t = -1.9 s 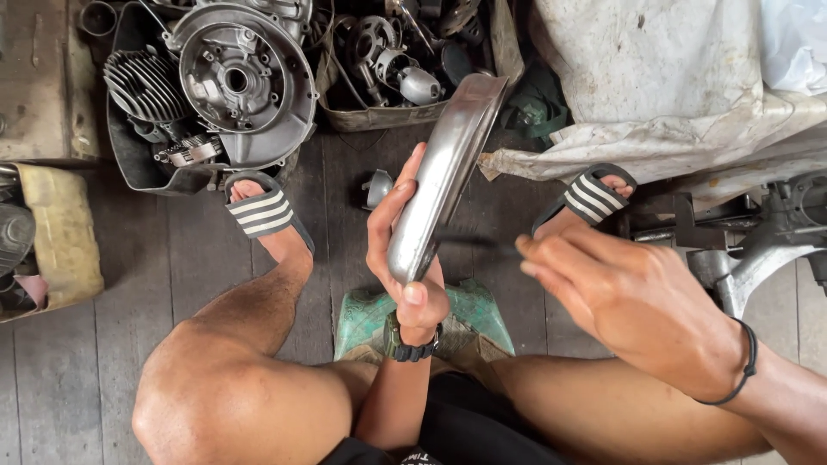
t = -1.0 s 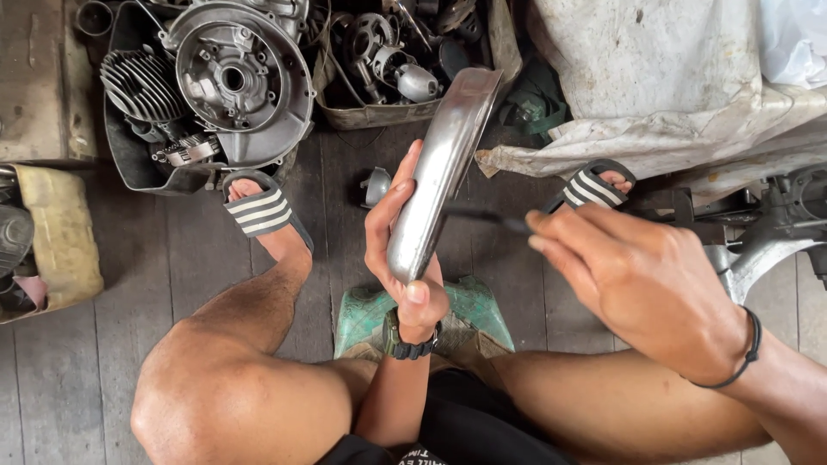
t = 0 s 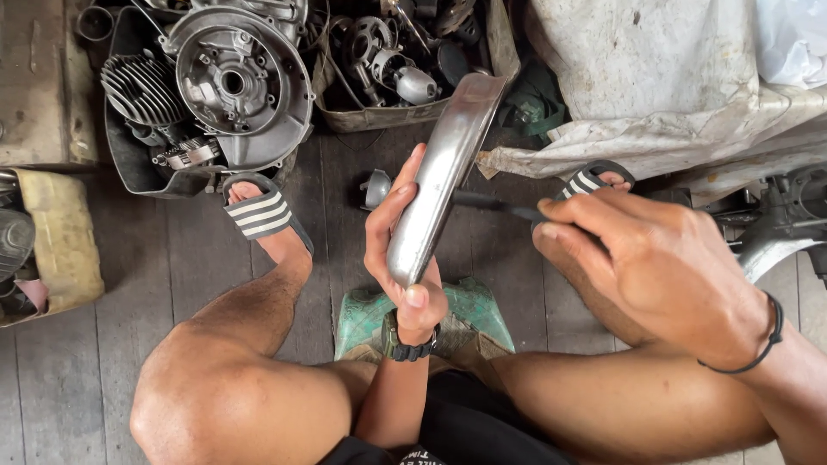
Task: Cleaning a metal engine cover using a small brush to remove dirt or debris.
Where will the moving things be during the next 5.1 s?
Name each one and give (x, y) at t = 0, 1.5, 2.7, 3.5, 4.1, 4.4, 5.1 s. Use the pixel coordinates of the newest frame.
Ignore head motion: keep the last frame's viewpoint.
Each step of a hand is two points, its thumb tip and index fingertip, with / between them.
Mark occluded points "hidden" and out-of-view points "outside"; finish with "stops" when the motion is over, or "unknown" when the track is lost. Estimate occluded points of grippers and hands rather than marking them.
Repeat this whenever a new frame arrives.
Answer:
silver metal engine cover: (443, 177) (453, 179) (461, 186) (478, 219) (489, 286) (485, 279) (582, 187)
small black brush: (532, 214) (543, 210) (561, 189) (583, 211) (599, 257) (588, 271) (659, 218)
left hand: (416, 291)/(413, 191) (415, 296)/(422, 191) (422, 301)/(427, 200) (439, 348)/(441, 224) (435, 436)/(437, 280) (431, 421)/(437, 271) (502, 347)/(517, 176)
right hand: (552, 238)/(552, 213) (561, 233)/(558, 208) (589, 214)/(592, 200) (611, 233)/(609, 214) (619, 288)/(628, 271) (614, 298)/(610, 275) (685, 247)/(692, 233)

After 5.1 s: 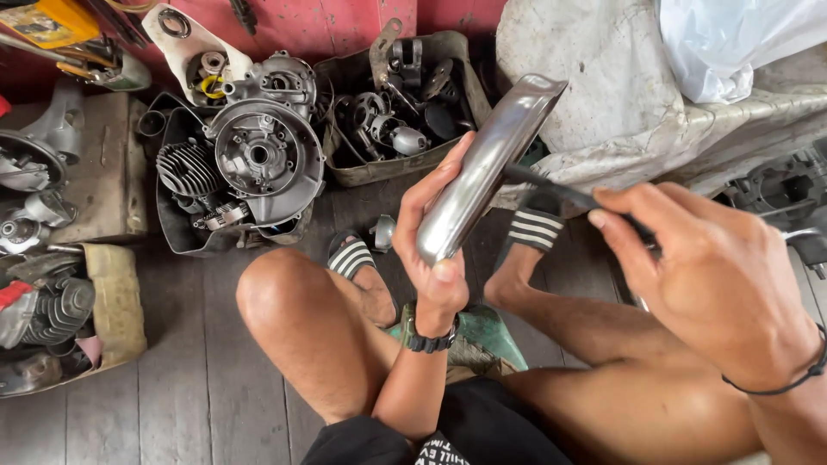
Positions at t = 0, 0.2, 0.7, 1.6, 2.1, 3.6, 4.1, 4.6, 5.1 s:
silver metal engine cover: (490, 168) (485, 144) (377, 165) (356, 133) (370, 137) (348, 100) (345, 106) (351, 109) (354, 104)
small black brush: (581, 199) (569, 206) (478, 211) (467, 176) (466, 191) (471, 154) (468, 157) (482, 150) (492, 129)
left hand: (447, 272)/(457, 171) (435, 238)/(450, 147) (319, 255)/(340, 165) (291, 182)/(328, 112) (324, 210)/(350, 118) (298, 173)/(337, 99) (297, 177)/(336, 104) (301, 180)/(340, 106) (305, 173)/(342, 102)
right hand: (603, 217)/(607, 206) (584, 222)/(581, 202) (505, 230)/(496, 207) (495, 194)/(487, 174) (491, 216)/(491, 202) (486, 177)/(486, 161) (485, 176)/(480, 161) (497, 174)/(496, 161) (507, 153)/(512, 139)

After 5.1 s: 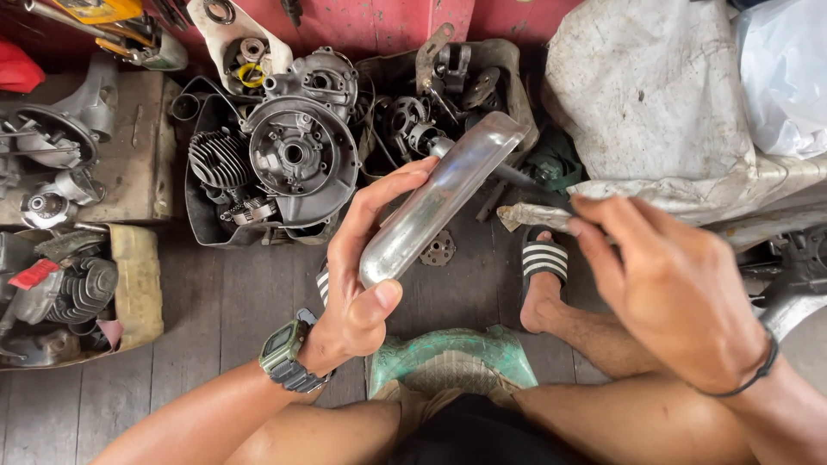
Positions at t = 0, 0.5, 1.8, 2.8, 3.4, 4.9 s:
silver metal engine cover: (442, 198) (437, 202) (462, 216) (458, 211) stops
small black brush: (563, 201) (540, 223) (507, 277) (561, 213) (558, 202) (508, 272)
left hand: (391, 287)/(420, 180) (390, 291)/(416, 181) (416, 306)/(445, 195) (413, 300)/(437, 190) (407, 292)/(435, 185) (403, 289)/(438, 186)
right hand: (578, 230)/(584, 216) (556, 252)/(556, 229) (524, 305)/(509, 275) (568, 234)/(565, 212) (561, 235)/(569, 220) (522, 300)/(515, 269)

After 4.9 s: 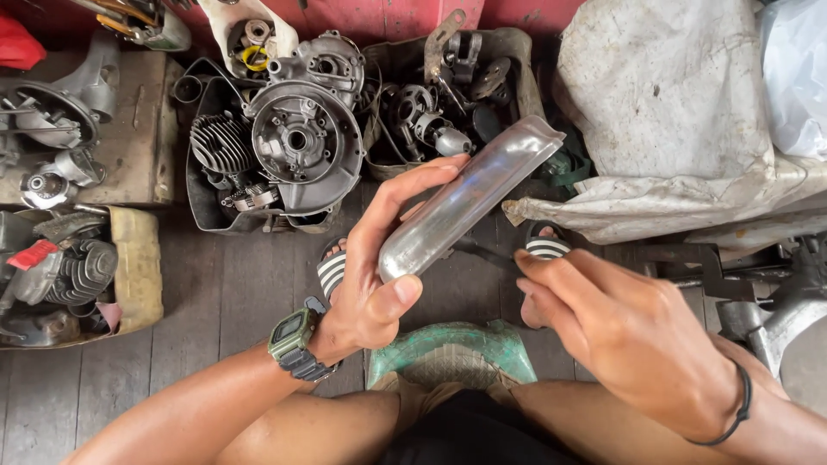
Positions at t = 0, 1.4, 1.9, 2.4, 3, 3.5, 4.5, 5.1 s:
silver metal engine cover: (469, 199) (479, 198) (478, 198) (477, 199) (480, 198) (484, 199) (470, 189) (516, 232)
small black brush: (517, 267) (590, 199) (590, 200) (558, 231) (548, 244) (554, 225) (617, 173) (589, 149)
left hand: (411, 284)/(449, 175) (422, 284)/(452, 178) (420, 281)/(451, 176) (417, 285)/(450, 177) (422, 280)/(458, 178) (430, 282)/(461, 178) (475, 286)/(430, 158) (495, 313)/(511, 246)
right hand: (530, 297)/(524, 264) (589, 226)/(595, 206) (600, 224)/(600, 200) (574, 263)/(576, 248) (567, 277)/(556, 247) (569, 270)/(570, 250) (622, 196)/(627, 175) (559, 197)/(549, 150)

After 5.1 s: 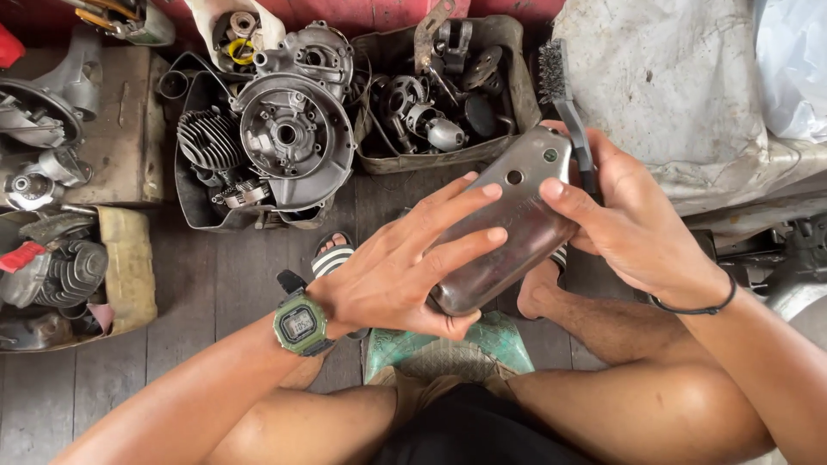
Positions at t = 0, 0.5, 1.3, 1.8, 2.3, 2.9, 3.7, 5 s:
silver metal engine cover: (504, 220) (518, 198) (502, 180) (451, 147) (479, 166) (479, 171) (487, 176) (467, 152)
small black brush: (576, 133) (630, 109) (585, 101) (535, 161) (525, 204) (535, 199) (561, 182) (523, 224)
left hand: (486, 303)/(497, 232) (475, 286)/(462, 181) (440, 176)/(499, 174) (403, 146)/(455, 148) (426, 165)/(484, 176) (426, 170)/(484, 176) (433, 176)/(490, 178) (405, 154)/(460, 168)
right hand: (547, 182)/(537, 135) (575, 156)/(590, 162) (560, 156)/(557, 113) (552, 175)/(543, 157) (505, 212)/(532, 207) (518, 205)/(545, 203) (545, 191)/(568, 187) (505, 237)/(514, 219)

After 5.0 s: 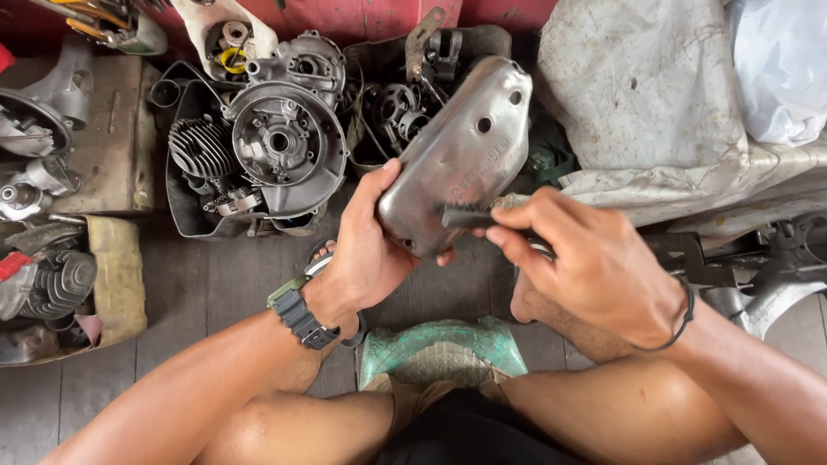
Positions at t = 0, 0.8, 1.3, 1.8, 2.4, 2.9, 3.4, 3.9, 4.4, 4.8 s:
silver metal engine cover: (459, 158) (457, 157) (469, 165) (471, 163) (471, 160) (473, 158) (463, 153) (475, 151) (453, 148) (456, 144)
small black brush: (514, 227) (520, 204) (549, 191) (515, 212) (520, 209) (515, 225) (544, 196) (518, 234) (525, 205) (507, 230)
left hand: (398, 160)/(452, 173) (398, 163)/(466, 162) (413, 171)/(475, 170) (413, 167)/(474, 181) (411, 167)/(474, 174) (412, 166)/(460, 186) (403, 163)/(467, 163) (408, 164)/(461, 173) (388, 159)/(451, 163) (389, 156)/(433, 171)
right hand: (497, 240)/(506, 222) (510, 220)/(523, 203) (533, 196)/(548, 183) (502, 232)/(515, 214) (507, 228)/(519, 210) (500, 244)/(515, 223) (530, 208)/(542, 191) (507, 250)/(518, 233) (516, 227)/(525, 207) (496, 248)/(507, 228)

